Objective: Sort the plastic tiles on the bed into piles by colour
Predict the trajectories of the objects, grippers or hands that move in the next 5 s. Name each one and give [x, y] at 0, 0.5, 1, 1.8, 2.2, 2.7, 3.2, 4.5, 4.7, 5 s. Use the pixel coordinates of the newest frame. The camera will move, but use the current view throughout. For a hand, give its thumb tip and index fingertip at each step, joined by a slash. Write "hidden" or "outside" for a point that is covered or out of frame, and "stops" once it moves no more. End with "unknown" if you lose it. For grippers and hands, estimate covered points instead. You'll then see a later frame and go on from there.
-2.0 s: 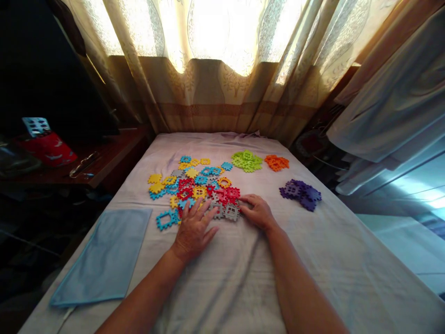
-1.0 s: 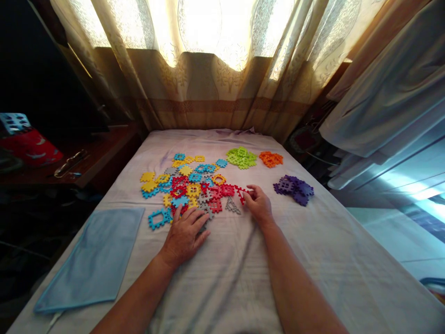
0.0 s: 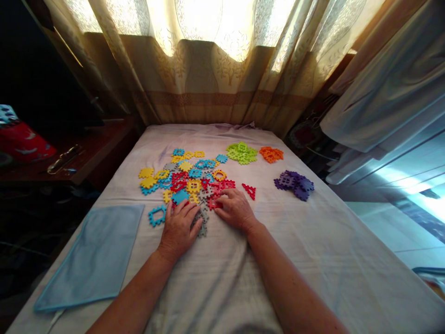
red square tile: [213, 202] [215, 202] [242, 190] [253, 190] hidden hidden hidden hidden hidden hidden
grey triangle tile: [233, 202] [233, 202] [233, 202] [222, 204] [214, 211] stops
red patterned tile: [228, 186] [228, 186] [228, 186] [228, 186] [228, 186] [233, 181] [251, 181] hidden hidden hidden
red square frame tile: hidden hidden hidden hidden [220, 185] [220, 185] [220, 185] [251, 185] [249, 186] hidden
right hand: [216, 209]/[215, 204] [214, 211]/[216, 208] [237, 195]/[240, 193] [220, 206]/[221, 206] [232, 189]/[232, 182] [238, 179]/[235, 180] [257, 179]/[255, 180] [258, 183]/[258, 184] [253, 181]/[252, 181] [218, 192]/[219, 187]

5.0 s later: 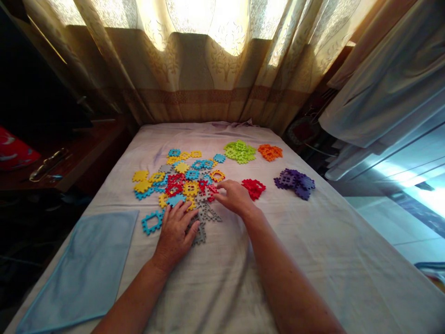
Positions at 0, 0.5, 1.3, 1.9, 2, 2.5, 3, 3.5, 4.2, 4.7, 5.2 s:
red open frame tile: [213, 193] [223, 187] [245, 181] hidden hidden hidden hidden hidden hidden hidden hidden
red window tile: hidden hidden [211, 190] [212, 190] [211, 190] [215, 196] [223, 194] [253, 171] [257, 182] hidden hidden
blue window tile: hidden hidden hidden hidden hidden [215, 187] [213, 200] [211, 215] stops
yellow arch frame tile: [218, 176] [218, 176] [218, 176] [218, 176] [218, 176] [218, 176] [218, 176] [218, 176] [226, 179] [216, 195] [217, 195]
left hand: [197, 221]/[199, 211] [197, 222]/[199, 211] [196, 221]/[199, 212] [184, 212]/[187, 207] [182, 212]/[183, 205] [175, 211]/[174, 204] [176, 212]/[174, 202] [174, 211]/[173, 203] [177, 212]/[178, 206] stops
right hand: [217, 193]/[217, 189] [225, 192]/[226, 185] [241, 182]/[238, 180] [216, 195]/[214, 194] [215, 196]/[212, 193] [219, 199]/[219, 200] [227, 188]/[231, 196] [259, 171]/[256, 173] [230, 187]/[228, 180] [221, 191]/[219, 188] [228, 186]/[227, 185]

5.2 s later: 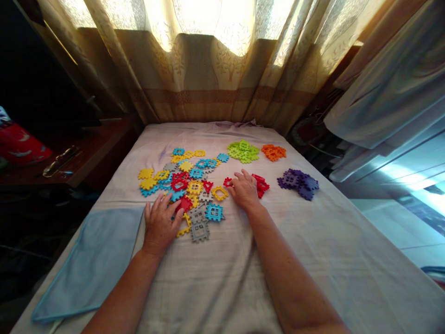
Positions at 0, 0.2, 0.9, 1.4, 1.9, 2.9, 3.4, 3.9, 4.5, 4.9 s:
small red frame tile: [229, 182] [239, 179] [245, 181] hidden hidden hidden hidden hidden hidden hidden
red triangle tile: [207, 186] [207, 186] [208, 186] [217, 182] [242, 177] hidden hidden hidden hidden hidden
solid red square tile: [185, 203] [185, 203] [188, 206] [185, 205] [185, 205] [243, 182] [237, 181] [237, 181] hidden hidden
red window tile: [179, 185] [179, 185] [179, 185] [179, 185] [179, 185] [179, 185] [179, 185] [178, 183] [240, 173] [254, 178]
left hand: [180, 209]/[180, 203] [181, 209]/[181, 203] [182, 211]/[184, 203] [184, 211]/[179, 199] [185, 210]/[179, 202] [184, 210]/[179, 197] [181, 208]/[177, 197] [169, 202]/[168, 193] stops
right hand: [231, 186]/[230, 185] [243, 177]/[242, 180] [207, 191]/[209, 182] [219, 186]/[221, 180] [242, 181]/[239, 175] [250, 181]/[245, 178] [236, 177]/[233, 173] [180, 193]/[178, 184] [246, 170]/[243, 173] [263, 174]/[261, 176]

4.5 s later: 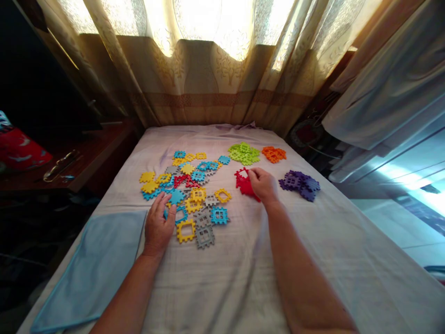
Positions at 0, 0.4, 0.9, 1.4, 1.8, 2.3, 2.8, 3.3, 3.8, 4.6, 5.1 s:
red window tile: [242, 175] [256, 180] [255, 183] hidden hidden hidden hidden hidden hidden hidden hidden
red triangle tile: [191, 184] [191, 184] [191, 184] [188, 184] [187, 184] [188, 186] [243, 173] hidden hidden hidden hidden
red triangle tile: [179, 181] [179, 181] [179, 181] [179, 181] [179, 181] [179, 181] [179, 181] [179, 181] [177, 182] [257, 173] hidden
left hand: [173, 206]/[171, 197] [173, 206]/[172, 197] [172, 206]/[171, 197] [175, 207]/[174, 197] [175, 207]/[174, 197] [175, 207]/[174, 197] [175, 206]/[174, 197] [174, 207]/[174, 197] [175, 207]/[175, 198] [176, 207]/[175, 199] [210, 241]/[204, 209]
right hand: [248, 172]/[245, 175] [265, 176]/[262, 178] [214, 183]/[212, 182] [194, 185]/[195, 187] [190, 186]/[192, 186] [190, 190]/[193, 189] [247, 168]/[246, 172] [241, 170]/[231, 170] [181, 181]/[178, 180] [263, 174]/[260, 174] [214, 196]/[214, 186]

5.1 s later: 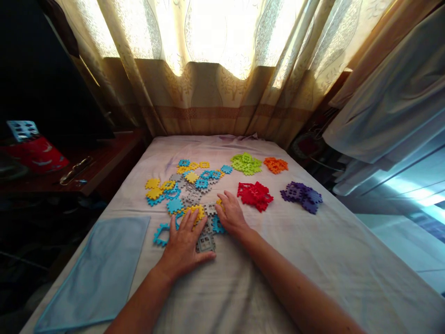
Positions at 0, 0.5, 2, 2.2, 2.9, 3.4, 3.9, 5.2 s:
blue window tile: [218, 225] [216, 209] stops
yellow arch frame tile: [220, 201] [212, 195] stops
pile of red tiles: [255, 195] [255, 195] [248, 190] [245, 189] [216, 172] [209, 159] [215, 160] [215, 160]
grey window tile: [207, 243] [196, 212] stops
left hand: [211, 250]/[206, 217] [201, 213]/[189, 194] [226, 176]/[223, 167] [218, 176]/[217, 168] [204, 184]/[205, 176] [205, 185]/[207, 177] [206, 185]/[205, 176] [185, 231]/[174, 212]
right hand: [216, 204]/[216, 194] [217, 171]/[221, 167] [243, 200]/[245, 185] [240, 200]/[242, 185] [213, 176]/[216, 166] [206, 161]/[211, 154] [211, 171]/[210, 164] [202, 242]/[204, 225]

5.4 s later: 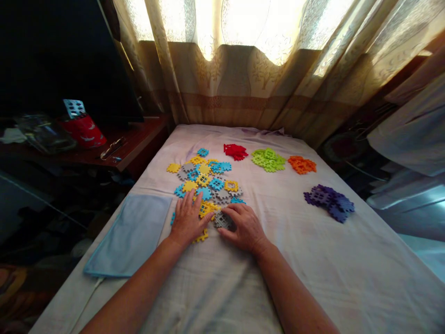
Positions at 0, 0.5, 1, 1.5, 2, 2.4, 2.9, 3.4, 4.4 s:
blue window tile: [237, 201] [237, 201] [240, 204] [222, 208] [204, 221] stops
grey square frame tile: [222, 219] [246, 203] [255, 205] [264, 206] [264, 206] [264, 206] [265, 207] [279, 203] hidden
grey window tile: [216, 197] [216, 197] [216, 197] [219, 207] [223, 218] [242, 208] [265, 205] [279, 202] hidden
grey triangle tile: hidden hidden hidden hidden hidden hidden [239, 200] [239, 200] [267, 191]
left hand: [210, 213]/[201, 194] [206, 208]/[209, 198] [199, 201]/[203, 194] [196, 198]/[199, 190] [200, 201]/[203, 194] stops
right hand: [219, 228]/[220, 212] [256, 197]/[252, 209] [246, 204]/[247, 196] [219, 216]/[223, 199] [221, 226]/[222, 212] [236, 212]/[238, 200] [260, 207]/[261, 198] [274, 201]/[273, 196] [276, 196]/[272, 199]

